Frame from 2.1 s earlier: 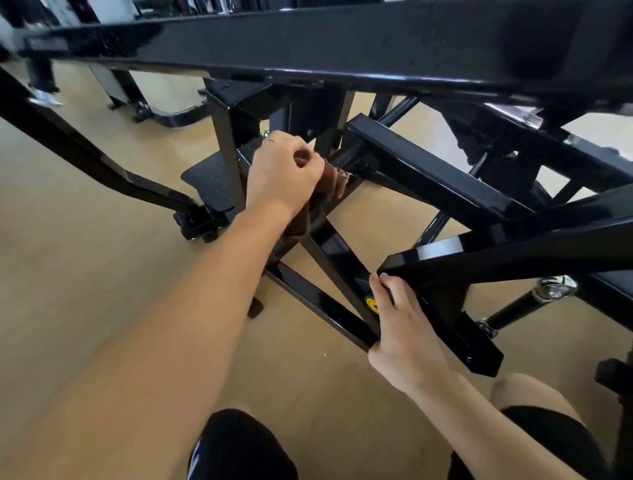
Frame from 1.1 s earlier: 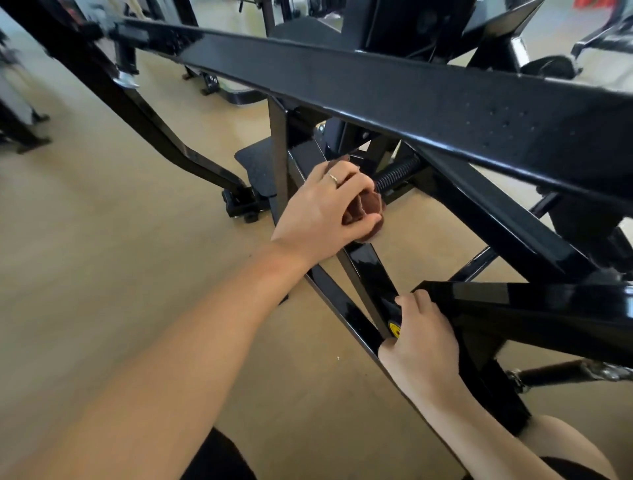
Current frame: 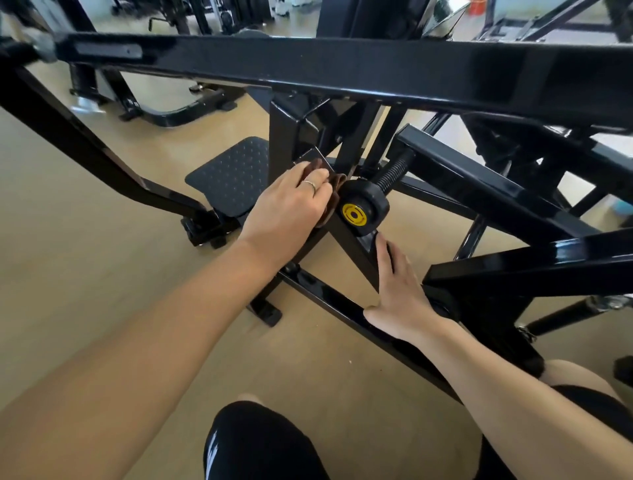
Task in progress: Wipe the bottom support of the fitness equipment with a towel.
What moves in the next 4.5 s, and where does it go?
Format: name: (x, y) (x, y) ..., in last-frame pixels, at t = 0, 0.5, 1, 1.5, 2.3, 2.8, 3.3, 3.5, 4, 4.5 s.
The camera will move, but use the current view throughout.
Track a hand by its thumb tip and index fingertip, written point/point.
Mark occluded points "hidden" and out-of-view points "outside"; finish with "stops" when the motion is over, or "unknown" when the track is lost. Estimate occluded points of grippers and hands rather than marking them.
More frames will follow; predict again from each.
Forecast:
brown towel: (329, 193) (350, 177) (274, 236) (294, 140) (284, 174) (280, 210) (272, 222) (280, 218) (269, 235) (288, 199)
left hand: (303, 215)/(317, 184) (334, 156)/(347, 143) (261, 209)/(264, 201) (277, 151)/(266, 128) (281, 191)/(269, 169) (278, 222)/(266, 200) (267, 231)/(269, 214) (273, 219)/(271, 202) (264, 238)/(266, 227) (301, 204)/(269, 184)
right hand: (365, 304)/(379, 232) (368, 305)/(381, 231) (371, 304)/(378, 232) (373, 304)/(378, 232) (354, 289)/(379, 227) (353, 270)/(377, 232) (350, 259)/(379, 234) (346, 258)/(380, 234) (329, 280)/(372, 248) (338, 260)/(375, 232)

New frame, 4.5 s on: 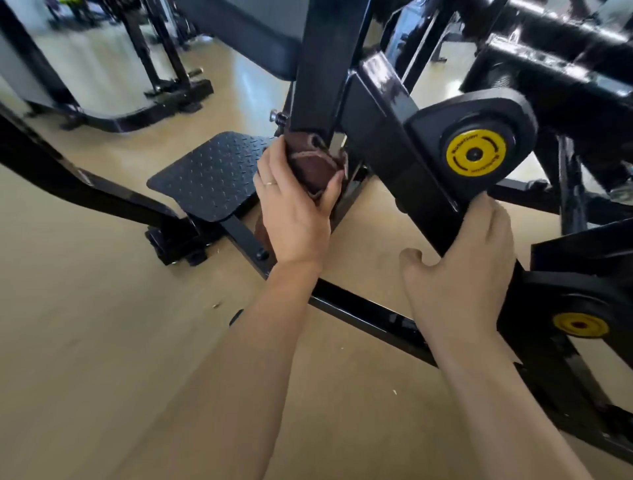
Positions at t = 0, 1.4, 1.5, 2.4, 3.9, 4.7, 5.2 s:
brown towel: (313, 168) (299, 220) (298, 221) (271, 292) (374, 298) (420, 341) (357, 307)
left hand: (335, 173)/(282, 148) (314, 214)/(281, 200) (315, 215)/(280, 197) (273, 299)/(261, 279) (373, 320)/(372, 269) (344, 331)/(341, 283) (345, 343)/(339, 280)
right hand: (407, 251)/(465, 199) (386, 314)/(383, 268) (382, 343)/(384, 285) (364, 327)/(382, 313) (380, 310)/(394, 265) (416, 356)/(418, 325) (352, 329)/(351, 299)

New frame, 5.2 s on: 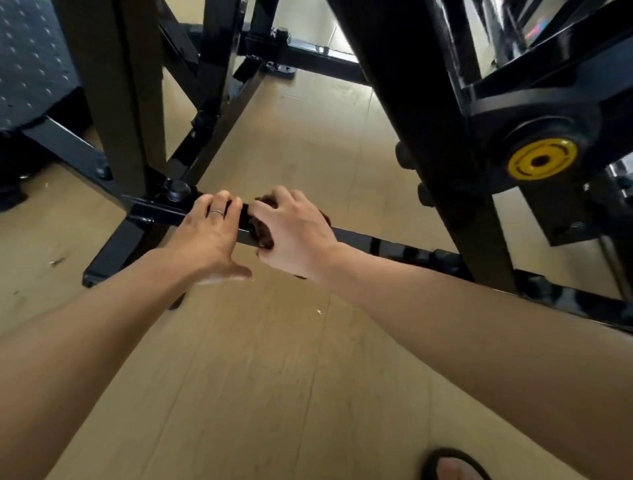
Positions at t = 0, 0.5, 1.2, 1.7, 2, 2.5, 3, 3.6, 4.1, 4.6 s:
brown towel: (263, 223) (393, 261) (289, 236) (281, 229) (231, 222) (265, 230) (249, 226) (208, 217) (264, 228) (210, 214)
left hand: (254, 270)/(235, 192) (249, 275)/(236, 194) (240, 269)/(235, 195) (239, 260)/(235, 194) (188, 242)/(192, 189) (188, 229)/(183, 179) (168, 246)/(182, 185) (173, 234)/(177, 177) (189, 220)/(184, 180) (183, 211)/(185, 181)
right hand: (261, 251)/(253, 213) (380, 276)/(387, 243) (289, 244)/(288, 219) (272, 224)/(279, 212) (232, 231)/(230, 197) (256, 233)/(263, 213) (250, 245)/(244, 204) (193, 229)/(197, 189) (263, 245)/(261, 209) (206, 230)/(202, 187)

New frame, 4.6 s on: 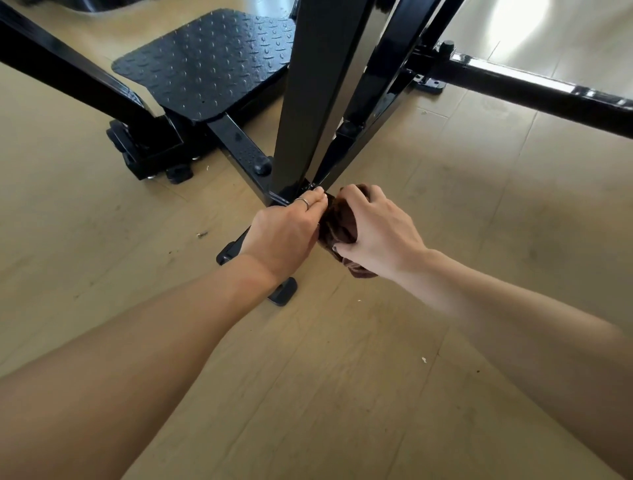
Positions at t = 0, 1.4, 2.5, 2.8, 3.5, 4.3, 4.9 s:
brown towel: (342, 228) (520, 324) (210, 282) (236, 252) (207, 237) (257, 225) (209, 127)
left hand: (318, 219)/(327, 190) (327, 241)/(327, 189) (226, 272)/(210, 250) (240, 226)/(238, 229) (234, 192)/(240, 217) (260, 257)/(285, 235) (196, 127)/(208, 106)
right hand: (334, 242)/(341, 199) (499, 340)/(517, 299) (238, 242)/(205, 254) (251, 239)/(255, 225) (207, 192)/(212, 196) (317, 238)/(323, 236) (261, 182)/(301, 169)

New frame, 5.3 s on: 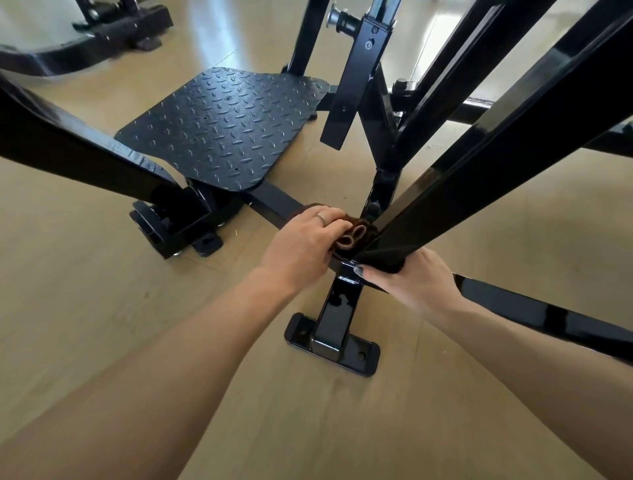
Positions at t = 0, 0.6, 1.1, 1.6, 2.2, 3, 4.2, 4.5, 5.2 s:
brown towel: (346, 232) (338, 226) (304, 200) (293, 192) (312, 211) (307, 216) (332, 267) (343, 288) (361, 272)
left hand: (330, 242)/(347, 221) (318, 238)/(343, 211) (299, 229)/(322, 207) (289, 213)/(307, 191) (305, 239)/(324, 205) (303, 239)/(321, 203) (328, 278)/(327, 233) (335, 287)/(340, 247) (351, 257)/(361, 236)
right hand: (356, 261)/(361, 250) (360, 262)/(365, 251) (360, 266)/(368, 258) (361, 264)/(366, 258) (369, 284)/(388, 251) (386, 297)/(403, 259) (385, 293)/(405, 247) (390, 296)/(404, 241) (416, 296)/(422, 259)

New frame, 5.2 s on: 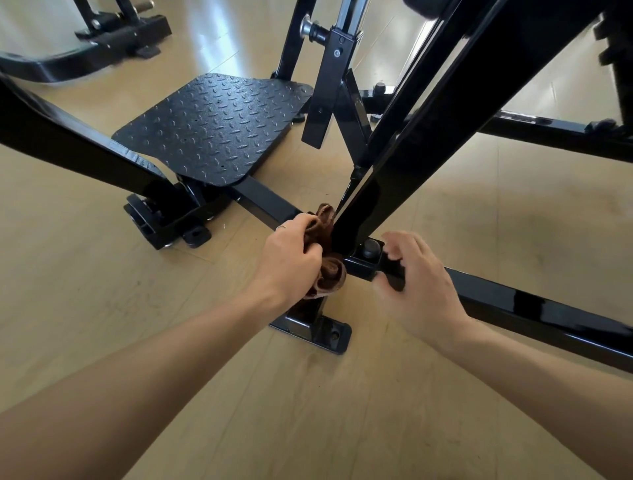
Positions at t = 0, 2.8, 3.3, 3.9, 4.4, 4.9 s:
brown towel: (324, 252) hidden hidden (424, 226) (478, 260) outside
left hand: (315, 239)/(324, 221) (365, 253)/(327, 227) (365, 252)/(328, 228) (369, 249)/(331, 231) (358, 257)/(327, 234) outside

